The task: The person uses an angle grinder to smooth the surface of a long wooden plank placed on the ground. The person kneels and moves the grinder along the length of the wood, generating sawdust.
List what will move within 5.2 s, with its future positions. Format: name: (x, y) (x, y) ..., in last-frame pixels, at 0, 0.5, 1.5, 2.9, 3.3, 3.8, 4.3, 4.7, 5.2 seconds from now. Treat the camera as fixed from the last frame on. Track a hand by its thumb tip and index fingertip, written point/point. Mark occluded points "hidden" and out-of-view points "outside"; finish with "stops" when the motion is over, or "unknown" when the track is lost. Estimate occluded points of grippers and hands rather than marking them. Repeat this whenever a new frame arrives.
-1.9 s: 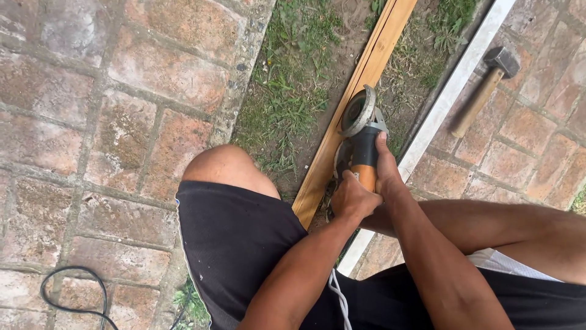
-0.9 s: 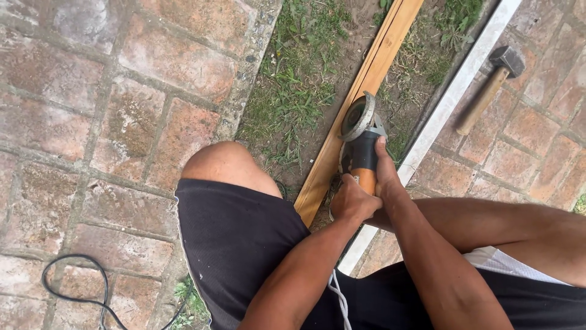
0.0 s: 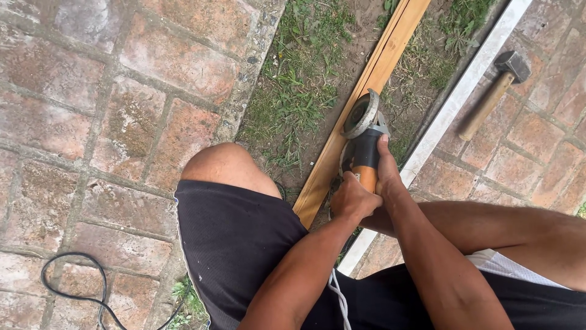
orange and black corded angle grinder: (366, 142) (369, 135) (371, 130) (380, 113) (385, 104) (392, 89) (395, 85) (396, 83) (398, 78)
left hand: (373, 201)/(355, 183) (373, 193)/(358, 177) (377, 188)/(360, 172) (386, 168)/(368, 155) (392, 159)/(371, 145) (400, 144)/(380, 131) (403, 139)/(384, 127) (405, 138)/(385, 126) (405, 132)/(387, 122)
right hand: (378, 134)/(361, 150) (382, 127)/(362, 144) (384, 123)/(363, 138) (392, 103)/(371, 121) (397, 94)/(376, 111) (406, 80)/(385, 96) (409, 75)/(387, 93) (408, 73)/(388, 92) (411, 69)/(391, 87)

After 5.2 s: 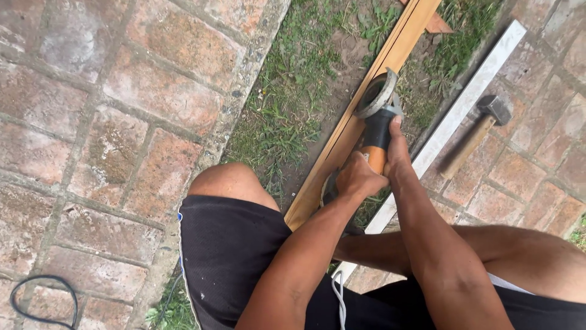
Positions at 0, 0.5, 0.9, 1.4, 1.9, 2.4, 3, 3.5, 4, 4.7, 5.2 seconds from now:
orange and black corded angle grinder: (377, 125) (378, 122) (391, 125) (366, 161) (354, 168) (353, 167) (357, 165) (359, 159) (359, 157) (437, 183) outside
left hand: (380, 181)/(364, 167) (381, 176)/(365, 163) (390, 188)/(371, 164) (368, 225)/(351, 202) (359, 230)/(343, 209) (356, 228)/(341, 208) (359, 225)/(343, 206) (361, 220)/(346, 200) (361, 218)/(346, 199) (468, 304)/(413, 253) unknown
right hand: (391, 115)/(373, 129) (389, 113)/(370, 128) (408, 120)/(385, 129) (382, 155)/(360, 165) (370, 160)/(353, 172) (366, 158)/(349, 169) (367, 155)/(350, 169) (370, 149)/(351, 164) (370, 147)/(353, 160) (458, 168)/(411, 182) outside

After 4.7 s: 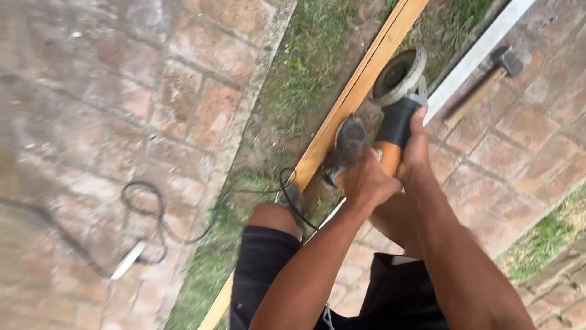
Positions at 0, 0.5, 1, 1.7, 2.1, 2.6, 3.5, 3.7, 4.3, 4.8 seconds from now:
orange and black corded angle grinder: (396, 116) (403, 283) (457, 268) outside outside (330, 262) (341, 153) (329, 156) (314, 179) (307, 185)
left hand: (394, 184)/(373, 160) outside unknown
right hand: (416, 106)/(387, 118) (447, 271)/(391, 255) (512, 284)/(447, 248) outside/(329, 326) outside/(318, 323) (348, 263)/(329, 252) (356, 156)/(339, 148) (343, 154)/(329, 148) (325, 176)/(313, 176) (317, 183)/(308, 181)

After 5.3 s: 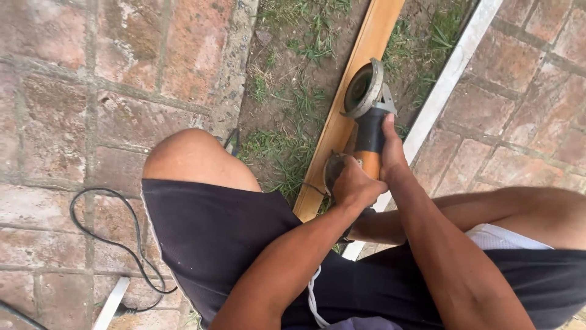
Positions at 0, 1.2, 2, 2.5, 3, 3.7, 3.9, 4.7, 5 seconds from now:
orange and black corded angle grinder: (369, 124) (368, 130) (366, 131) (366, 130) (366, 129) (370, 124) (370, 122) (373, 111) (374, 107)
left hand: (379, 189)/(359, 169) (379, 195)/(358, 174) (379, 194)/(356, 173) (379, 193)/(357, 173) (380, 193)/(357, 173) (382, 190)/(359, 169) (381, 190)/(359, 168) (383, 178)/(363, 157) (383, 173)/(364, 153)
right hand: (384, 114)/(364, 123) (384, 120)/(367, 126) (380, 120)/(362, 126) (381, 121)/(363, 128) (381, 116)/(362, 132) (382, 110)/(363, 129) (383, 109)/(364, 128) (385, 96)/(367, 118) (387, 94)/(368, 114)

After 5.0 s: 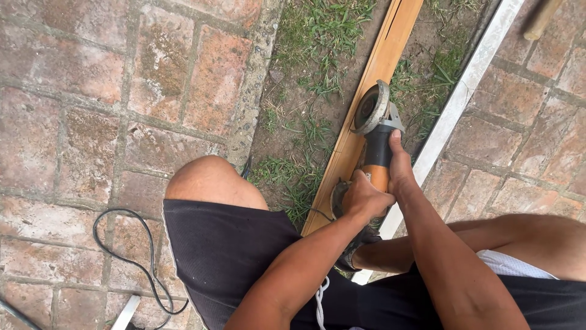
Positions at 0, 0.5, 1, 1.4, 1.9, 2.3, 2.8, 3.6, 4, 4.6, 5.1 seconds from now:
orange and black corded angle grinder: (377, 139) (381, 132) (383, 127) (383, 124) (385, 118) (388, 113) (390, 107) (395, 94) (397, 88) (400, 78) (403, 69)
left hand: (385, 203)/(368, 182) (389, 197)/(370, 175) (390, 193)/(372, 172) (388, 186)/(372, 168) (389, 180)/(374, 164) (394, 178)/(376, 158) (393, 169)/(377, 151) (402, 157)/(384, 140) (404, 152)/(385, 133) (402, 140)/(385, 123) (405, 129)/(386, 113)
right hand: (390, 127)/(372, 145) (394, 120)/(375, 138) (394, 114)/(375, 135) (395, 110)/(378, 129) (397, 105)/(379, 123) (401, 102)/(382, 121) (402, 95)/(383, 115) (406, 81)/(387, 102) (409, 73)/(389, 95) (412, 66)/(392, 88) (416, 56)/(397, 77)

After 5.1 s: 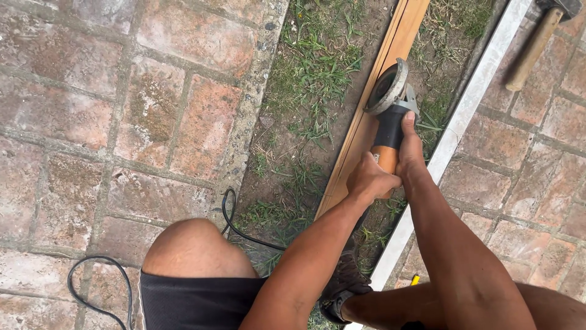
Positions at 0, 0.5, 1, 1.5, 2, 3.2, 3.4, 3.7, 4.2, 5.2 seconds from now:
orange and black corded angle grinder: (390, 121) (391, 117) (413, 203) outside (557, 267) (376, 202) (371, 196) (366, 199) stops
left hand: (394, 183)/(375, 163) (397, 181)/(376, 160) (445, 299)/(406, 263) outside outside (400, 278)/(359, 225) (394, 271)/(354, 220) (392, 271)/(350, 222) (392, 271)/(350, 223) (397, 267)/(351, 223)
right hand: (402, 108)/(385, 125) (403, 104)/(387, 123) (428, 188)/(401, 204) (496, 325)/outside outside/(530, 253) (391, 189)/(367, 205) (383, 183)/(363, 202) (378, 186)/(360, 205) stops

